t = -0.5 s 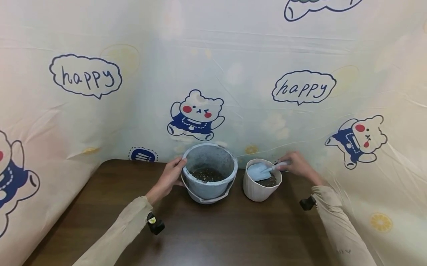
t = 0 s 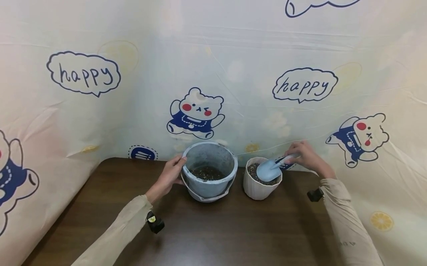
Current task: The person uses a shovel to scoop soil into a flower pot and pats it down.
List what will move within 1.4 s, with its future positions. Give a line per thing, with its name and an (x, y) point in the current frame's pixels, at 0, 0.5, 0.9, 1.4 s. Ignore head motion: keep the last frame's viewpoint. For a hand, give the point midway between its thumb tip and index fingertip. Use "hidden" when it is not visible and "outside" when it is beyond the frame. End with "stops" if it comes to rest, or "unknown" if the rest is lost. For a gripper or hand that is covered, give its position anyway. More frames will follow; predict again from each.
small light blue shovel: (274, 168) (271, 165) (270, 152) (240, 152)
right hand: (279, 160) (279, 161) (278, 154) (249, 150)

